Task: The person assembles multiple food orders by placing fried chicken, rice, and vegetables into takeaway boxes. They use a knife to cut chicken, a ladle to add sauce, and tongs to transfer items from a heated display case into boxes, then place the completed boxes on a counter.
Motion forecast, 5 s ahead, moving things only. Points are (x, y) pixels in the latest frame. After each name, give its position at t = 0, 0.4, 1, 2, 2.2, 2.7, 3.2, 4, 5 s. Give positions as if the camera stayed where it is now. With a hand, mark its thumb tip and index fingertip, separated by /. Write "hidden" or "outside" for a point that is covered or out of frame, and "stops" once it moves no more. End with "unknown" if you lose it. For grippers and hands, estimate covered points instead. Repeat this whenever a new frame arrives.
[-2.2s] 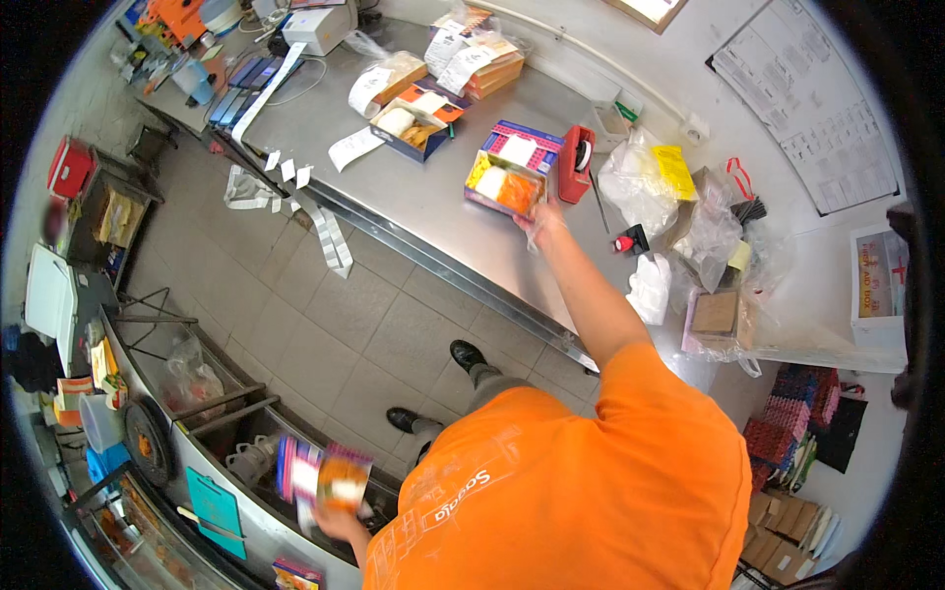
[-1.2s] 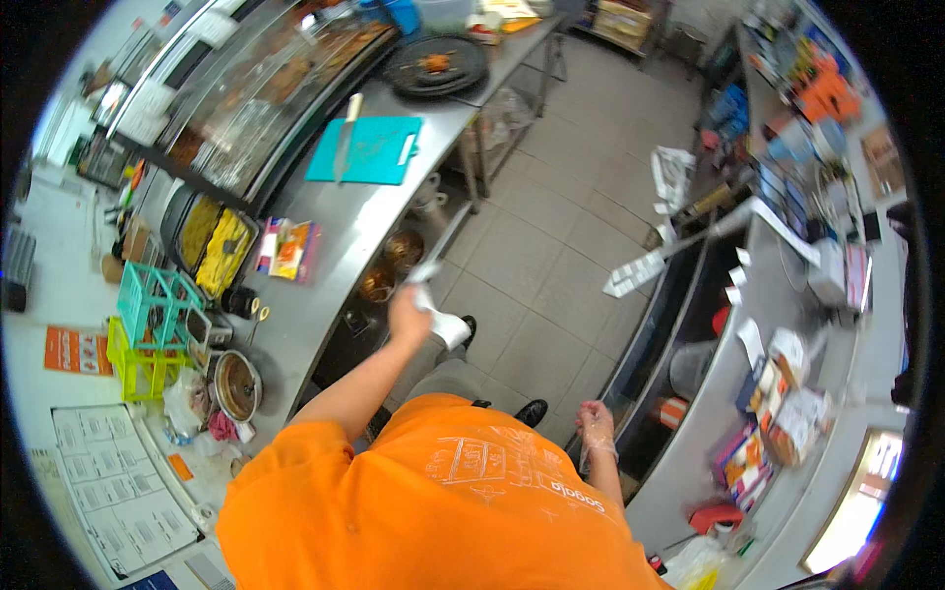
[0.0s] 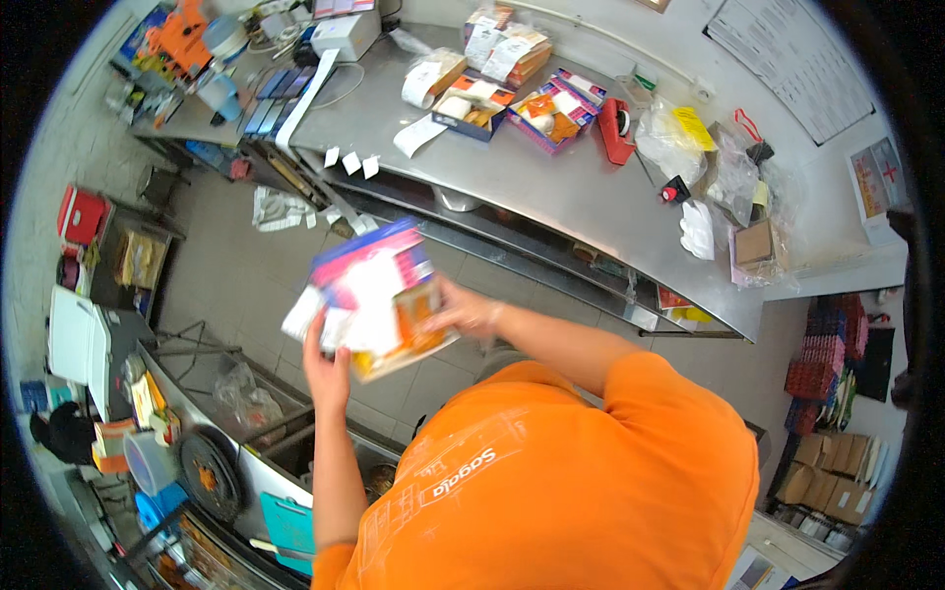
purple and pink takeaway meal box: (381, 299) (590, 160) (493, 153) stops
white paper receipt: (307, 314) (497, 166) (463, 188) stops
clear plastic clamshell container: hidden hidden hidden (141, 353) (141, 353) (144, 362) (127, 359) (121, 396) (223, 357)
left hand: (337, 340)/(323, 317) (493, 173)/(488, 150) (340, 279)/(334, 271) (150, 354)/(134, 350) (153, 357)/(138, 350) (153, 362)/(152, 363) (128, 379)/(126, 378) (124, 418)/(129, 417) (235, 358)/(270, 361)
right hand: (423, 333)/(413, 275) (595, 202)/(603, 186) (447, 277)/(434, 269) (178, 308)/(178, 308) (162, 318)/(163, 320) (148, 337)/(148, 341) (148, 349)/(147, 359) (154, 309)/(154, 318) (191, 350)/(194, 349)

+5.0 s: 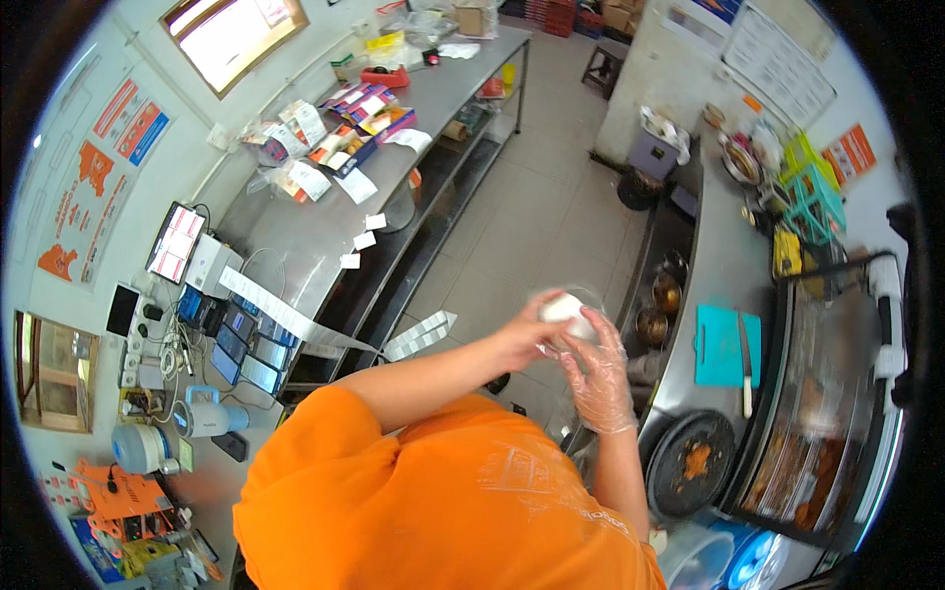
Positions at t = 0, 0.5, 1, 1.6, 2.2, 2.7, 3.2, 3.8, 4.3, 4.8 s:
clear plastic clamshell container: (569, 319) hidden hidden hidden hidden hidden hidden hidden (286, 121) (286, 121)
white wrapped rice ball: (560, 310) hidden hidden hidden hidden hidden hidden hidden (286, 121) (286, 121)
sliding glass display case door: hidden hidden (835, 330) (835, 330) (843, 328) (854, 294) (854, 294) hidden hidden hidden
left hand: (566, 315)/(560, 295) (414, 185)/(401, 183) (684, 303)/(689, 302) (763, 329)/(765, 330) (817, 290)/(827, 292) (775, 333)/(795, 329) (745, 371)/(751, 371) (706, 435)/(711, 450) (620, 303)/(615, 309) (430, 264)/(419, 266)
right hand: (572, 363)/(570, 334) (608, 343)/(611, 329) (685, 383)/(688, 366) (726, 372)/(767, 390) (803, 398)/(810, 423) (801, 358)/(791, 371) (748, 366)/(757, 369) (563, 305)/(555, 313) (506, 183)/(503, 183) (385, 85)/(385, 86)

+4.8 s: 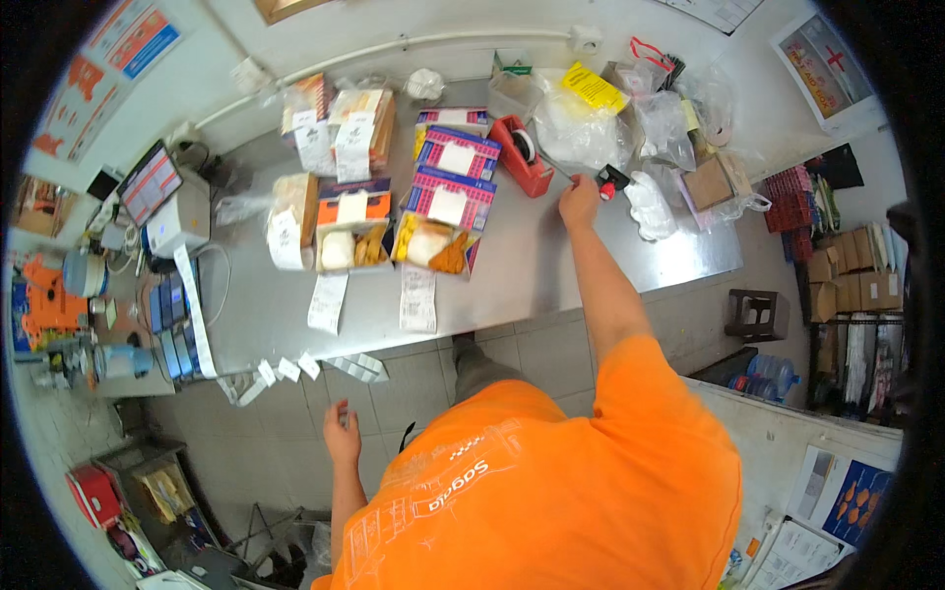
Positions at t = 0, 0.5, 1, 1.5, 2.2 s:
clear plastic clamshell container: (424, 86) (424, 86) (423, 83) (424, 136) (419, 194)
white wrapped rice ball: (424, 86) (424, 86) (423, 83) (417, 162) (434, 209)
left hand: (356, 417)/(348, 405) (428, 295)/(435, 266) (412, 235)/(410, 219) (348, 149)/(405, 140) (414, 239)/(407, 174)
right hand: (568, 180)/(570, 178) (458, 137)/(469, 120) (418, 96)/(430, 66) (444, 152)/(457, 110) (437, 219)/(447, 178)

